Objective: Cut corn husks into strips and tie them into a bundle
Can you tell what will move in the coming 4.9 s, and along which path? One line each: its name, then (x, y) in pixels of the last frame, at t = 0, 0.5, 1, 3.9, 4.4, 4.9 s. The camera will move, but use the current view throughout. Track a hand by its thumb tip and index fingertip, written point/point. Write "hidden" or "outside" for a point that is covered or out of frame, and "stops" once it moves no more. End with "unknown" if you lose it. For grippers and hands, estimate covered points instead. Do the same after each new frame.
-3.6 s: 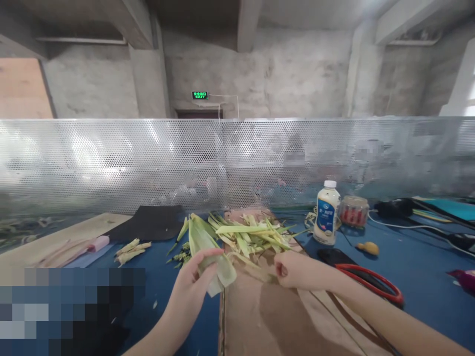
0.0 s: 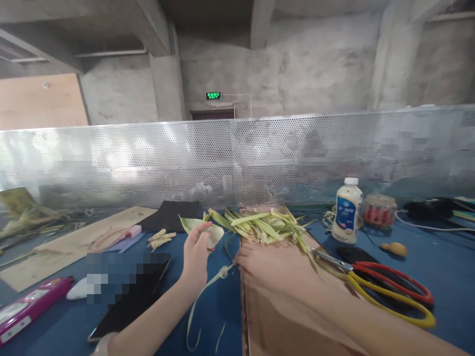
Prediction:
wide green corn husk: (203, 231) (205, 231) (208, 234) (209, 236) (211, 238) (225, 248)
small knotted husk ring: (223, 272) (227, 265) (301, 310) stops
left hand: (211, 234)/(212, 224) (212, 236)/(213, 226) (213, 238)/(215, 228) (213, 239)/(216, 230) (217, 241)/(219, 231) (229, 246)/(233, 239)
right hand: (240, 265)/(234, 266) (229, 264)/(222, 269) (252, 254)/(240, 257) unknown

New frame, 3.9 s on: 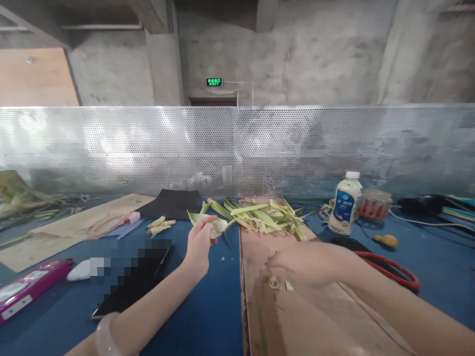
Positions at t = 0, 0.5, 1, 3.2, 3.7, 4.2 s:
wide green corn husk: (210, 223) (212, 225) (226, 235) hidden (241, 204) (264, 208)
left hand: (214, 227)/(216, 218) (218, 229)/(220, 219) (230, 233)/(233, 227) unknown

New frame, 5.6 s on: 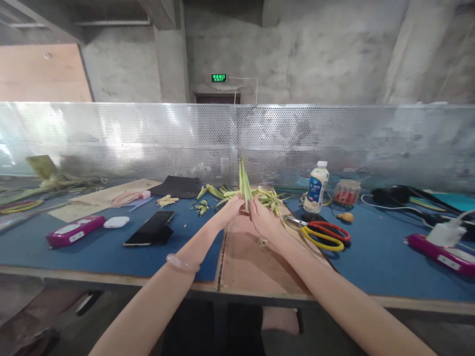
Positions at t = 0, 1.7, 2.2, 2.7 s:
wide green corn husk: (244, 186) (230, 175) (219, 174) (221, 174)
red and yellow scissors: (319, 233) (286, 194) (271, 204) (251, 217)
left hand: (250, 200)/(257, 197) (237, 189)/(237, 187) (227, 188)/(224, 177) (230, 188)/(226, 177)
right hand: (252, 202)/(248, 202) (281, 196)/(285, 200) unknown

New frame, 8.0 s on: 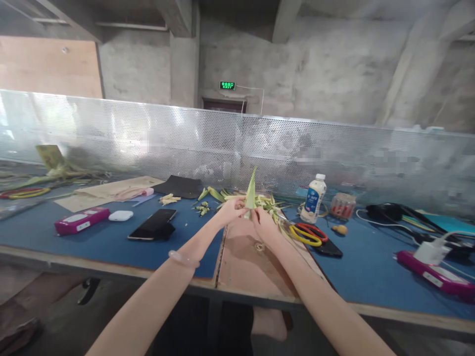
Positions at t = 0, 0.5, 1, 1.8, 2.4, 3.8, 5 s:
wide green corn husk: (251, 193) (248, 192) (198, 181) (246, 197) (248, 196) (243, 193) (253, 204)
left hand: (250, 209)/(250, 199) (249, 210)/(250, 212) (210, 185)/(209, 184) (247, 213)/(249, 216) (251, 215)/(250, 221) (249, 206)/(252, 208) (252, 209)/(256, 218)
right hand: (253, 211)/(253, 217) (252, 209)/(252, 216) (316, 203)/(308, 202) (253, 210)/(253, 217) (251, 215)/(249, 220) (252, 209)/(254, 209) (252, 210)/(254, 214)

